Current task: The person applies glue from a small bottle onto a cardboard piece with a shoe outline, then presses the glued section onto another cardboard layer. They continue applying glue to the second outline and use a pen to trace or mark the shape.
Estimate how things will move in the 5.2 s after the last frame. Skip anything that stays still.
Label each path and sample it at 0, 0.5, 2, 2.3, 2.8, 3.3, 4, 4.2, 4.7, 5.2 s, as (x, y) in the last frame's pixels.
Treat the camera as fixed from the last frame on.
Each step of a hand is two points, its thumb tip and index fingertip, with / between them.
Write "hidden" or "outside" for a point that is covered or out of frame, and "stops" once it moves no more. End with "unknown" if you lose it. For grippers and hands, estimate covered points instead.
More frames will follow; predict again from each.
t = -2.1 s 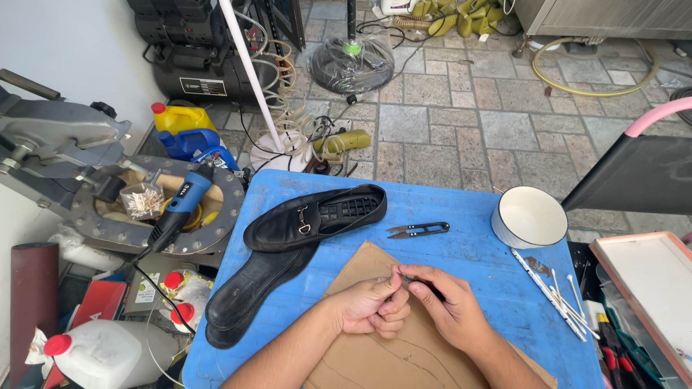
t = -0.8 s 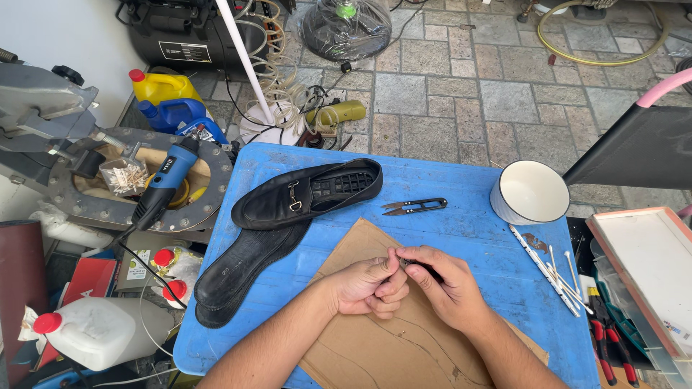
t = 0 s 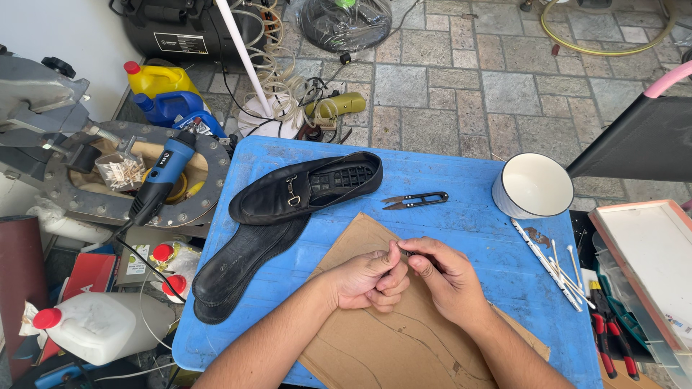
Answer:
slim metal craft knife: (422, 257) (429, 254) (417, 264) (440, 240) (449, 240) (463, 319) (420, 240) (415, 223) (419, 228) (419, 242)
brown cardboard sheet with sole outlines: (408, 323) (408, 323) (408, 323) (408, 323) (415, 336) (388, 356) (357, 337) (359, 329) (362, 324) (366, 324)
left hand: (393, 241)/(376, 284) (402, 253)/(400, 278) (389, 252)/(401, 264) (379, 239)/(377, 245) (342, 293)/(319, 261) (353, 260)/(353, 240) (387, 309)/(379, 255) (388, 300)/(379, 247) (386, 277)/(376, 244) (388, 282)/(380, 239)
right hand: (413, 260)/(402, 245) (424, 264)/(414, 245) (408, 264)/(398, 248) (431, 242)/(425, 225) (442, 246)/(449, 232) (461, 327)/(462, 317) (419, 249)/(414, 232) (422, 237)/(415, 220) (427, 235)/(425, 230) (425, 242)/(427, 249)

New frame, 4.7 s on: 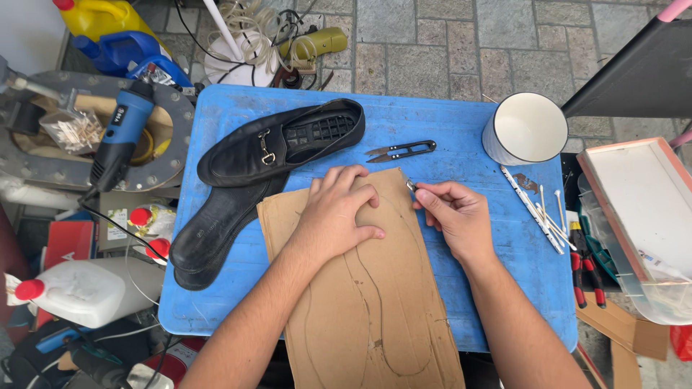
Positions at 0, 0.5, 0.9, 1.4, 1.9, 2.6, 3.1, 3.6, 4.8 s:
slim metal craft knife: (414, 188) (415, 202) (414, 208) (422, 192) (414, 197) (443, 191) (426, 195) (426, 205) (430, 222)
left hand: (382, 240)/(370, 207) (384, 244)/(374, 201) (383, 245)/(376, 192) (383, 245)/(377, 190) (381, 245)/(375, 192) (381, 243)/(377, 203) stops
right hand: (422, 195)/(420, 190) (420, 202)/(422, 209) (416, 211)/(420, 208) (430, 197)/(426, 194) (419, 203)/(412, 197) (419, 192)/(421, 189) (401, 198)/(402, 191) (400, 204)/(401, 201) (406, 214)/(412, 213)

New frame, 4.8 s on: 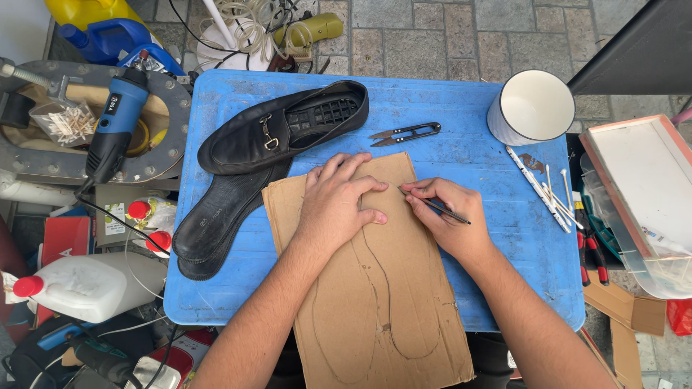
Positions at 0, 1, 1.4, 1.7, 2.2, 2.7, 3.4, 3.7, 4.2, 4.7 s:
slim metal craft knife: (435, 205) (440, 217) (444, 218) (444, 212) (441, 219) (444, 225) (451, 238) (453, 241) (457, 240) (444, 206)
left hand: (384, 226)/(382, 189) (384, 225)/(380, 189) (384, 224)/(381, 189) (384, 223)/(382, 188) (384, 223)/(380, 187) (385, 222)/(380, 187) (384, 223)/(379, 187) (385, 223)/(380, 187) (384, 220)/(375, 185) (440, 304)/(439, 287)
right hand: (410, 198)/(416, 197) (417, 207)/(421, 207) (422, 206)/(425, 207) (421, 201)/(424, 202) (418, 207)/(423, 207) (422, 212)/(426, 212) (427, 222)/(432, 226) (431, 227)/(435, 229) (434, 226)/(439, 228) (419, 203)/(422, 200)

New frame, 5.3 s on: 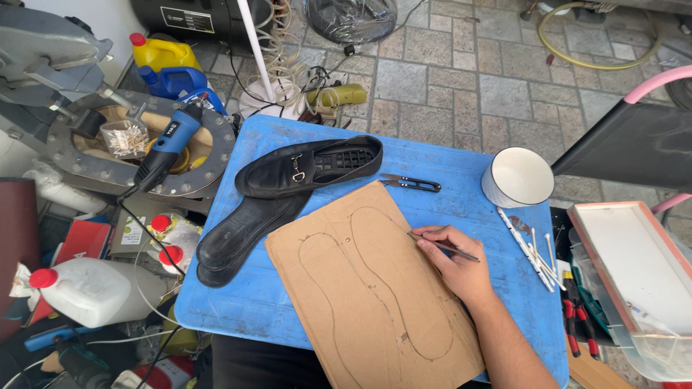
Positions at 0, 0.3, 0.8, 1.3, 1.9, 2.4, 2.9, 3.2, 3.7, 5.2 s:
slim metal craft knife: (443, 246) (442, 247) (444, 251) (445, 254) (451, 268) (451, 274) (450, 279) (451, 284) (450, 288) (460, 316)
left hand: (461, 337)/(463, 325) (457, 324)/(460, 315) (413, 269)/(407, 240) (410, 272)/(402, 234) stops
right hand: (422, 242)/(424, 239) (419, 244)/(421, 241) (424, 244)/(426, 242) (426, 246)/(430, 246) (431, 256)/(435, 256) (432, 261)/(437, 261) (432, 264)/(438, 268) (432, 268)/(439, 273) (434, 269)/(439, 275) (444, 294)/(448, 299)

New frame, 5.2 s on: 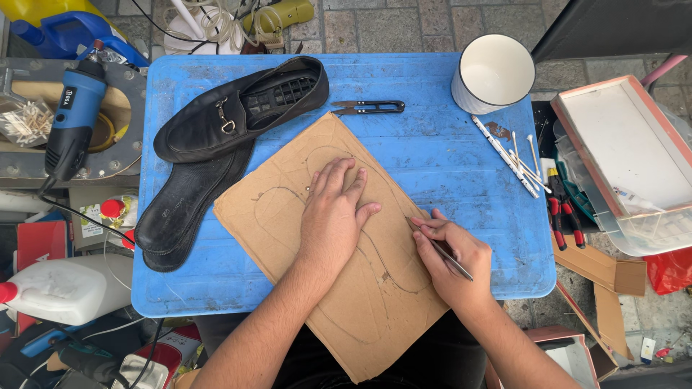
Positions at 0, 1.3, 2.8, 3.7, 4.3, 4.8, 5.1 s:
slim metal craft knife: (439, 249) (455, 261) (478, 283) (467, 219) (478, 228) (482, 239) (486, 249)
brown cardboard sheet with sole outlines: (346, 240) (348, 240) (350, 242) (355, 278) stops
left hand: (380, 209)/(361, 172) (383, 209)/(364, 172) (390, 231)/(393, 169) (382, 233)/(365, 184) (380, 233)/(370, 193) stops
right hand: (419, 230)/(424, 233) (433, 247)/(439, 251) (451, 268)/(460, 270) (441, 227)/(447, 222) (448, 230)/(456, 230) (450, 236)/(457, 236) (455, 240)/(461, 239)

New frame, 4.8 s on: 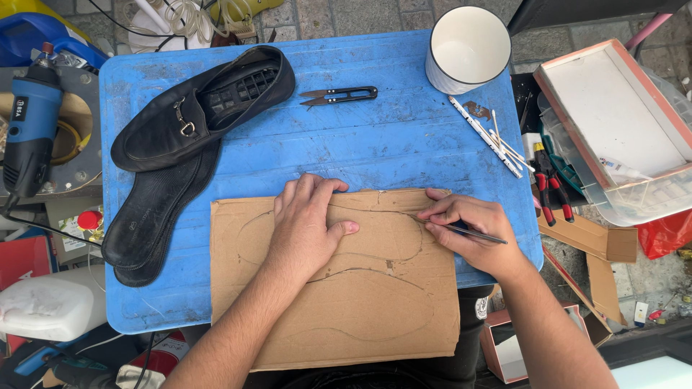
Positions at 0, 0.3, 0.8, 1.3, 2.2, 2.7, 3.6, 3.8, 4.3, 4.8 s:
slim metal craft knife: (461, 229) (466, 239) (463, 245) (433, 195) (438, 219) (436, 233) (438, 249) (431, 224) (392, 177) (394, 183)
brown cardboard sheet with sole outlines: (334, 277) (336, 276) (336, 275) (336, 277) (334, 276) (335, 277) (335, 279) (334, 280) (354, 263) (354, 261)
left hand: (358, 229)/(344, 190) (359, 228)/(344, 188) (358, 226)/(341, 186) (338, 229)/(303, 188) (339, 230)/(303, 191) (339, 229)/(304, 190) (340, 231)/(307, 194) (333, 230)/(297, 212) (338, 223)/(317, 184) (347, 220)/(339, 177)
right hand: (428, 228)/(435, 227) (434, 232)/(439, 231) (436, 231)/(446, 237) (407, 198)/(413, 193) (410, 208)/(419, 214) (410, 216)/(420, 223) (415, 228)/(426, 237) (408, 210)/(414, 213) (367, 176)/(372, 178) (370, 182)/(375, 182)

